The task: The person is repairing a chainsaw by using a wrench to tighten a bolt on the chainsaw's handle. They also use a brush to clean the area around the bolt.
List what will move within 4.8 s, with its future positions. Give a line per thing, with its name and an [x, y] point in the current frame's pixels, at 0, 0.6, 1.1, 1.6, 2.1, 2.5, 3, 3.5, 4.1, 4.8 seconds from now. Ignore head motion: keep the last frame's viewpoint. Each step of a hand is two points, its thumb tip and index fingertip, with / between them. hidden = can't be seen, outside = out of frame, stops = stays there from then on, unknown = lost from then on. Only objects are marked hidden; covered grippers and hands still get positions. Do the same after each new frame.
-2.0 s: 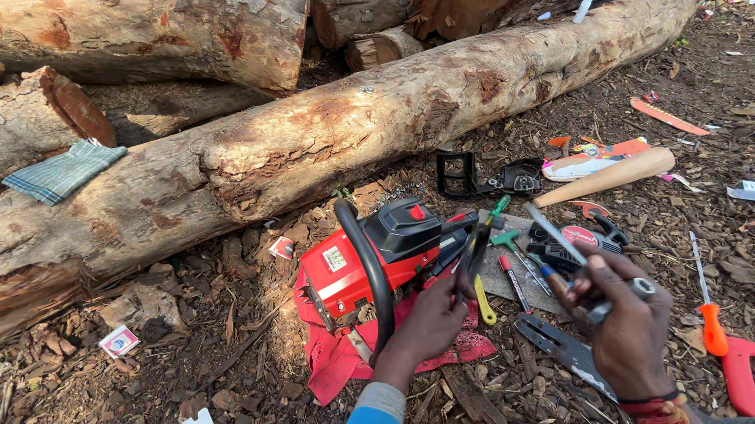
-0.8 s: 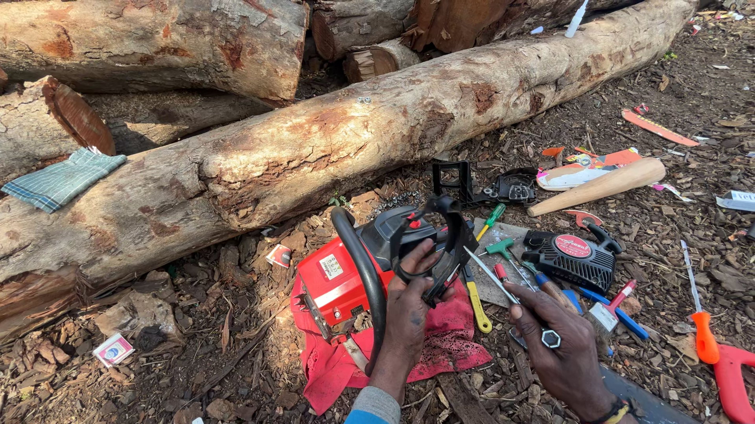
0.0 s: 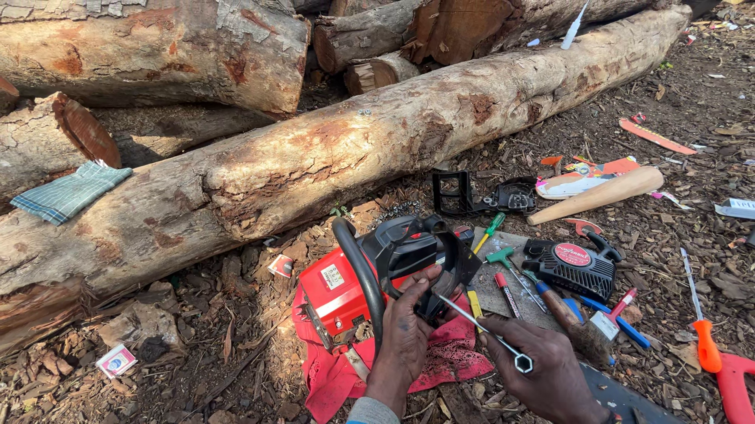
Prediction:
black plastic ring-shaped chainsaw cover: [429, 267] [431, 270] [450, 272] [449, 272] [442, 273] [423, 264] [437, 268] [477, 297] [446, 287] [467, 300]
silver socket wrench with screwdriver tip: [483, 330] [486, 324] [499, 311] [495, 312] [497, 308] [507, 297] [506, 300] [532, 307] [515, 299] [532, 288]
left hand: [423, 279]/[438, 269] [427, 280]/[445, 268] [438, 285]/[449, 276] [435, 280]/[447, 276] [429, 276]/[446, 270] [408, 267]/[437, 264] [422, 270]/[443, 270] [473, 312]/[462, 311] [442, 281]/[463, 279] [417, 273]/[487, 292]
right hand: [489, 343]/[484, 322] [492, 336]/[489, 319] [501, 324]/[500, 311] [492, 323]/[495, 315] [503, 320]/[505, 311] [517, 317]/[512, 292] [514, 321]/[513, 293] [543, 301]/[534, 289] [518, 319]/[512, 298] [511, 308]/[508, 303]

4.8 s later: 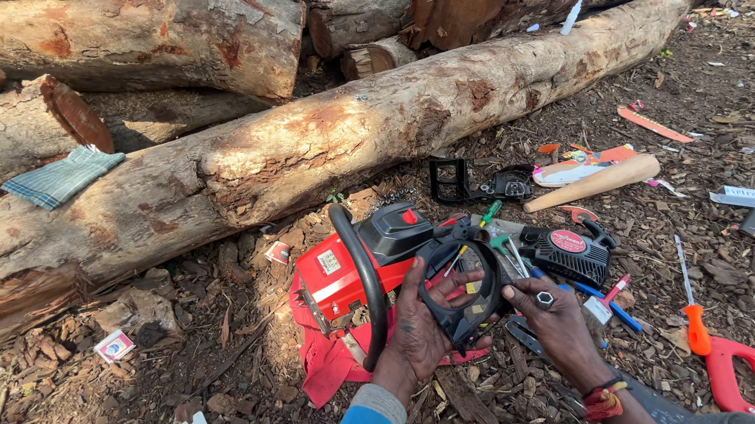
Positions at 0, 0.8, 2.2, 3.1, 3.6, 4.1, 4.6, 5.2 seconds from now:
black plastic ring-shaped chainsaw cover: [462, 286] [438, 264] [445, 296] [448, 307] [449, 312] [446, 307] [435, 277] [427, 252]
silver socket wrench with screwdriver tip: [527, 274] [473, 314] [466, 320] [463, 331] [465, 324] [463, 319] [462, 308] [475, 303]
left hand: [413, 259]/[482, 279] [385, 250]/[445, 253] [393, 252]/[467, 276] [396, 258]/[463, 286] [401, 256]/[468, 294] [400, 252]/[460, 271] [385, 244]/[452, 253] [379, 231]/[435, 226]
right hand: [506, 294]/[503, 290] [476, 327]/[475, 310] [470, 332]/[467, 314] [467, 340]/[466, 329] [470, 333]/[466, 321] [470, 330]/[468, 316] [460, 321]/[458, 306] [474, 308]/[474, 305]

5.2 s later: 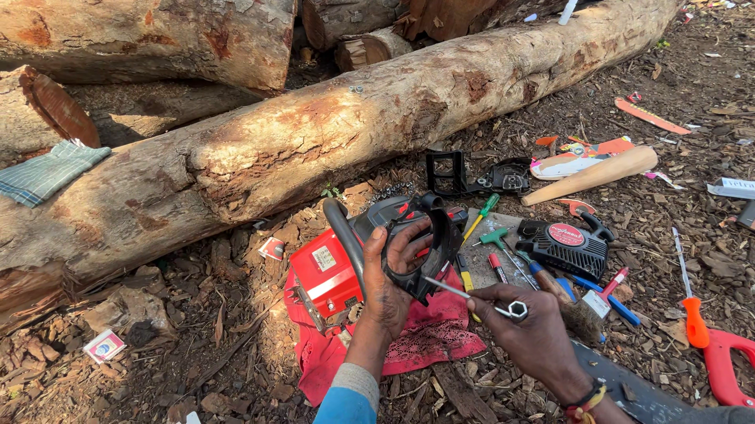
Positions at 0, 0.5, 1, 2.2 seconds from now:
left hand: [375, 226]/[432, 221] [386, 231]/[431, 224] [409, 244]/[435, 233] [405, 250]/[429, 238]

